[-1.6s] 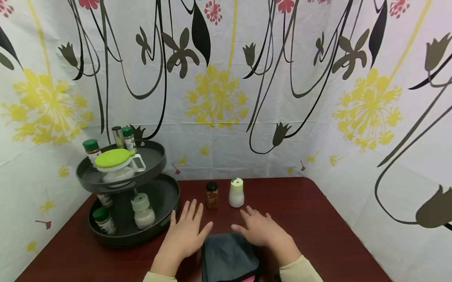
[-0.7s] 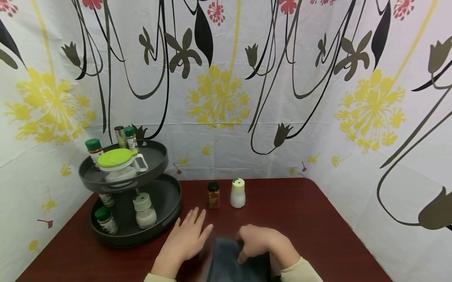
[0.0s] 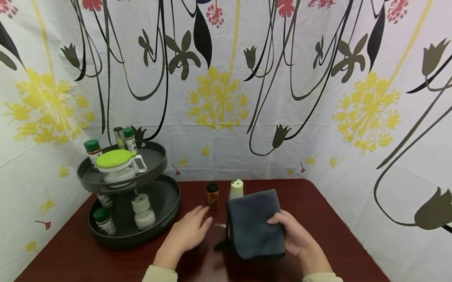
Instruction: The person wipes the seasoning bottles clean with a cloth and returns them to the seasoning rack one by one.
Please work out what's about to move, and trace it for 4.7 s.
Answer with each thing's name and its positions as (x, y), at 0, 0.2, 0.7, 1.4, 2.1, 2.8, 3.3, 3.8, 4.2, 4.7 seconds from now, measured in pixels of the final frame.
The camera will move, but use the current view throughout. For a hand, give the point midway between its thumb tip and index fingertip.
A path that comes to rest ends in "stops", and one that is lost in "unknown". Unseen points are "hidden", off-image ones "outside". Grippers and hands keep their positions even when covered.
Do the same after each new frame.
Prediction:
gray cleaning cloth: (256, 225) (266, 214) (267, 211) (264, 211) (245, 205) (235, 214) (234, 208) (230, 207) (227, 210) (231, 209)
brown spice jar with black lid: (213, 197) (213, 197) (212, 194) (211, 193) (223, 220) (215, 222) (221, 227) (217, 230) stops
left hand: (215, 214) (216, 203) (215, 192) (217, 191) (232, 213) (226, 218) (231, 222) (231, 223) (233, 227) (230, 222)
right hand: (266, 214) (278, 204) (280, 200) (278, 201) (247, 205) (233, 218) (232, 212) (228, 212) (225, 210) (229, 209)

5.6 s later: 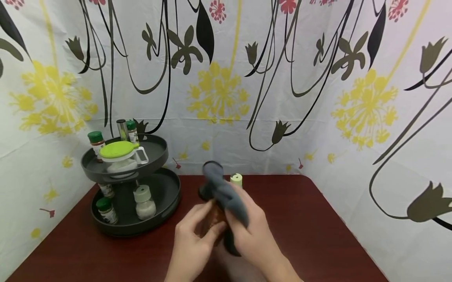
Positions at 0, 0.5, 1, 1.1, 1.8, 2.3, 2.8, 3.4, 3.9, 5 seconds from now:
gray cleaning cloth: hidden hidden (229, 192) (226, 202) (236, 207) (238, 199) (237, 193) (237, 195) (240, 194) (228, 223)
brown spice jar with black lid: (215, 217) (213, 217) (218, 216) (211, 225) (218, 201) (223, 204) (227, 198) (221, 192) (223, 193) (220, 195)
left hand: (227, 212) (225, 210) (229, 210) (229, 213) (223, 199) (231, 200) (231, 193) (227, 188) (230, 189) (224, 190)

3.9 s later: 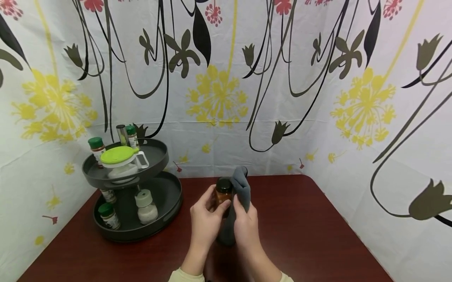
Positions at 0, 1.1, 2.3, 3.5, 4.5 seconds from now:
gray cleaning cloth: (240, 196) (230, 225) (239, 202) (232, 213) (233, 203)

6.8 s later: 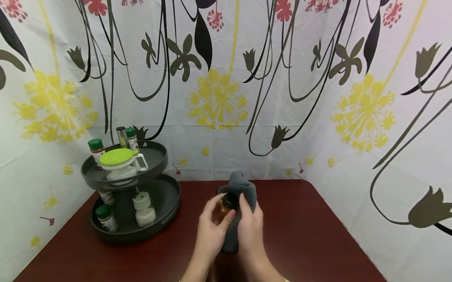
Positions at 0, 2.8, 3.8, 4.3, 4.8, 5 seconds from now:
gray cleaning cloth: (239, 205) (233, 212) (219, 234) (226, 222) (227, 221) (222, 233)
brown spice jar with black lid: (227, 207) (221, 205) (213, 203) stops
left hand: (235, 200) (229, 199) (223, 198) stops
right hand: (243, 190) (237, 196) (230, 199) (234, 199) (233, 194) (230, 197)

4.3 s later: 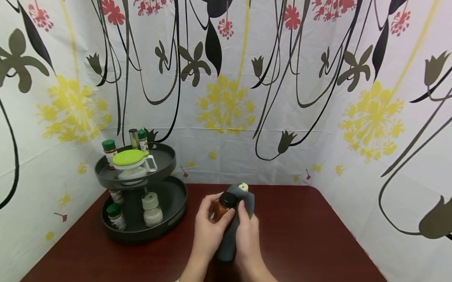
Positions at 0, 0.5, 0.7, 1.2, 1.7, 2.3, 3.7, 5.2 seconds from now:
gray cleaning cloth: (232, 224) (233, 223) (228, 235) (232, 223) (229, 229) (225, 237) (233, 216) (229, 226)

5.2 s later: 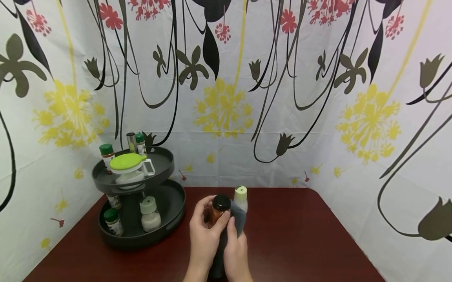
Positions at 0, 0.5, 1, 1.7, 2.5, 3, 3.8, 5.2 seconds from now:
gray cleaning cloth: (227, 230) (227, 228) (227, 226) (225, 242) (227, 227) (228, 228) (226, 232) (229, 227)
right hand: (233, 211) (233, 206) (233, 205) (232, 210) (235, 202) (235, 202) (233, 207) (236, 200)

